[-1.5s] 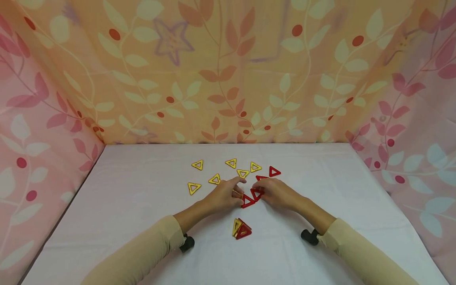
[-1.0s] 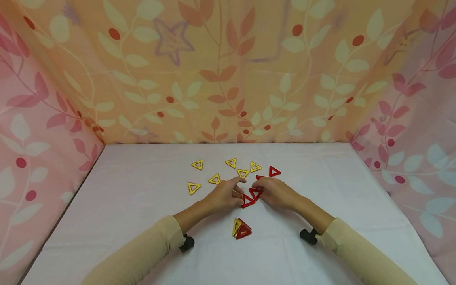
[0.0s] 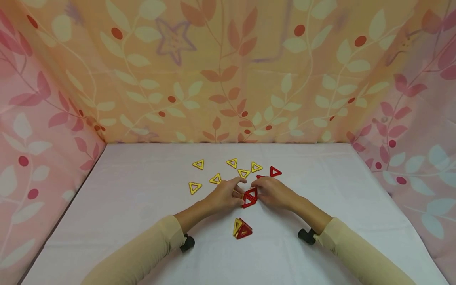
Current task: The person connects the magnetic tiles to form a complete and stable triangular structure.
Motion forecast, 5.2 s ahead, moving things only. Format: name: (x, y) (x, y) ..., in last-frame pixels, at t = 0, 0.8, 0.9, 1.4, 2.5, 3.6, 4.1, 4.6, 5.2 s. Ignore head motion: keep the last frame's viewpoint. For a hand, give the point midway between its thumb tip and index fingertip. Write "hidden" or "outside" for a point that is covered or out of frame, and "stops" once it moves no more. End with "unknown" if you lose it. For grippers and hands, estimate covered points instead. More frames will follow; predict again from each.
right hand: (253, 193) (250, 195) (250, 196) (249, 197) (250, 196) (249, 202) (250, 201) (249, 197) (261, 179)

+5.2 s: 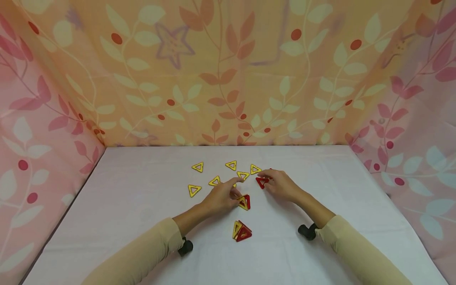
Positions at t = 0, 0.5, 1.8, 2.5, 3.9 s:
red triangular magnetic tile: (261, 182) (262, 182) (260, 196) (257, 201) (255, 201)
right hand: (260, 181) (261, 181) (257, 197) (255, 201) (253, 201)

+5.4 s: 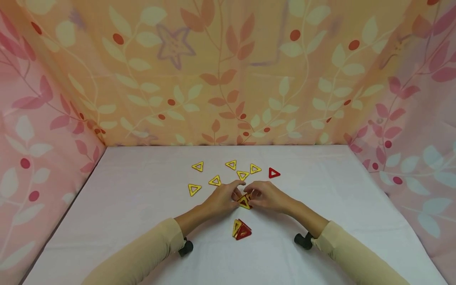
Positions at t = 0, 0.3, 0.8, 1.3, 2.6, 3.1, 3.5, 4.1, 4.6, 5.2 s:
red triangular magnetic tile: (274, 173) (274, 173) (274, 173) (274, 173) (274, 173) (270, 176) (265, 182) (256, 187) (252, 189) (249, 189)
yellow triangular magnetic tile: hidden hidden hidden (230, 186) (231, 188) (231, 188) (232, 189) (237, 189) stops
left hand: (243, 196) (243, 195) (243, 197) (242, 202) (230, 183) (230, 184) (232, 183) (236, 184) (240, 183) (241, 184)
right hand: (245, 200) (247, 201) (247, 202) (246, 207) (270, 170) (266, 175) (261, 181) (252, 186) (248, 188) (246, 189)

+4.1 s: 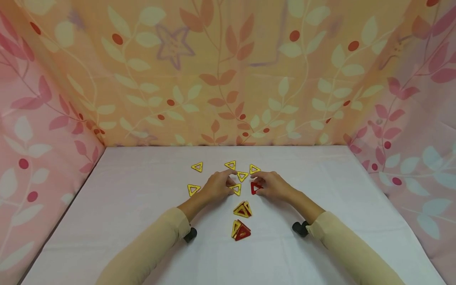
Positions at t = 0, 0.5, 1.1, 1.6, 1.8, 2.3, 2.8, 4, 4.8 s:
red triangular magnetic tile: (255, 188) (251, 190) (248, 190) (248, 190) (248, 190) (249, 190) (248, 188) stops
left hand: (236, 184) (239, 184) (240, 185) (240, 184) (240, 184) (240, 184) (240, 185) (237, 181) (214, 176)
right hand: (251, 187) (247, 189) (245, 189) (245, 190) (245, 189) (245, 190) (244, 187) (242, 189) (242, 190)

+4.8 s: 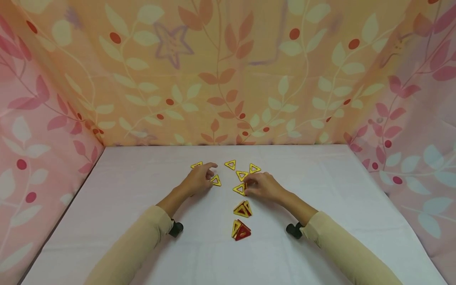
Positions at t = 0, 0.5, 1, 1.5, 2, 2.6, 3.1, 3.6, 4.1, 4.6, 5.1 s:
yellow triangular magnetic tile: (215, 181) (220, 186) (224, 190) (229, 193) (230, 195) (237, 197) (237, 197) (237, 197) (238, 195) (239, 192) (240, 188)
left hand: (214, 176) (218, 182) (223, 187) (229, 189) (230, 191) (232, 195) (235, 194) (236, 194) (237, 192) (237, 190) (239, 187)

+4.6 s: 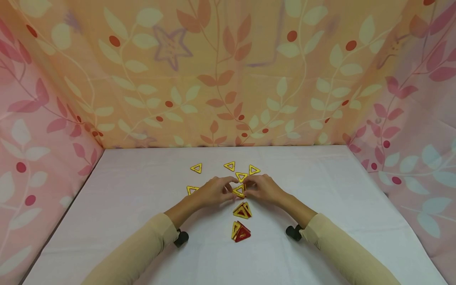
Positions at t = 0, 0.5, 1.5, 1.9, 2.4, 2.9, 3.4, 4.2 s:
left hand: (237, 191) (239, 188) (241, 187) (237, 189) (238, 193) (239, 187) (239, 172) (235, 180)

